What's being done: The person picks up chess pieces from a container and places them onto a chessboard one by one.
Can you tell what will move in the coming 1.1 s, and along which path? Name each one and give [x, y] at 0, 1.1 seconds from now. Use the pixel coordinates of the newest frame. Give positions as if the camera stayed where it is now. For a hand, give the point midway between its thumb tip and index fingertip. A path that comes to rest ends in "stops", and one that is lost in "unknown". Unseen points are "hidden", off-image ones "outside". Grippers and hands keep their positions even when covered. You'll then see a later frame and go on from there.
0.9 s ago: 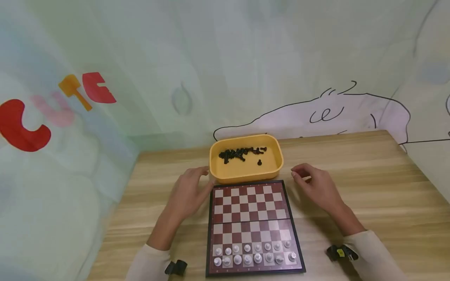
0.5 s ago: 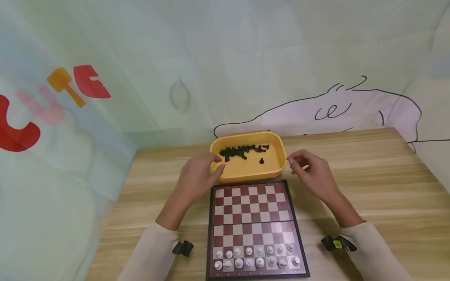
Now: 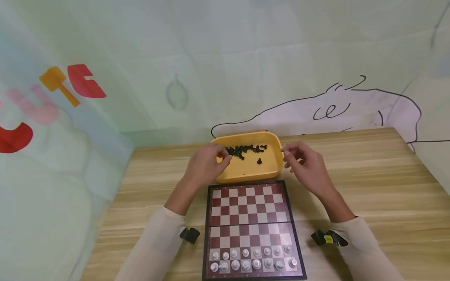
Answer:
left hand: [222, 158] [249, 153]

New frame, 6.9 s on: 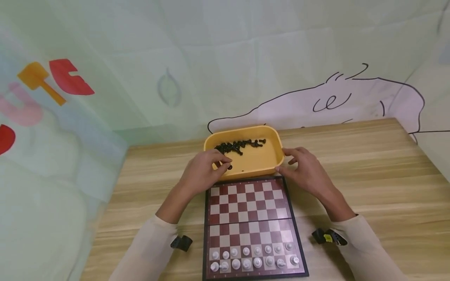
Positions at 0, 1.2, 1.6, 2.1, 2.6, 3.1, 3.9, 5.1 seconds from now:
black chess pawn: [230, 166] [220, 178] [218, 183] [216, 187] [217, 190] [216, 194] [215, 198] [215, 198]
left hand: [222, 164] [212, 177] [210, 181] [209, 185] [209, 190] [207, 193] [206, 198] [207, 199]

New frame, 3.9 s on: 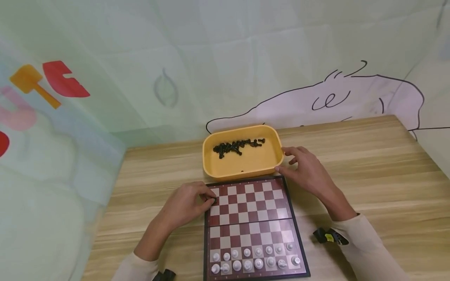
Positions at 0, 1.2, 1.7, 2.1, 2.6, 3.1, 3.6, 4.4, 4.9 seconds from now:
left hand: [206, 199] [207, 200] [207, 198] [205, 194] [206, 184] [207, 174] [207, 160] [209, 148] [211, 145]

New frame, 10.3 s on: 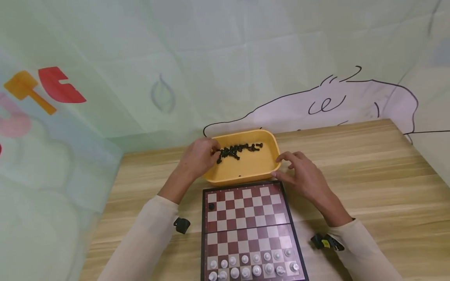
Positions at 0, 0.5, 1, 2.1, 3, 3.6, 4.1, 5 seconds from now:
black chess piece: hidden [216, 156] [212, 159] [209, 165] [210, 171] [210, 178] [212, 184] [212, 189]
left hand: [212, 152] [210, 154] [205, 158] [199, 163] [201, 169] [202, 176] [203, 181] [204, 185]

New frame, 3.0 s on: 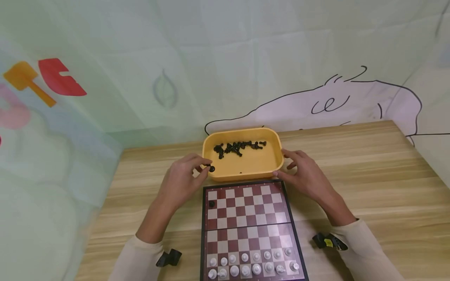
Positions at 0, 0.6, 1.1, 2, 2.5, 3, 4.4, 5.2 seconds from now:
black chess piece: [212, 169] [212, 175] [213, 182] [213, 187] [213, 189] [213, 191] stops
left hand: [202, 166] [203, 173] [204, 179] [205, 183] [205, 185] [205, 187] [205, 192] [205, 192]

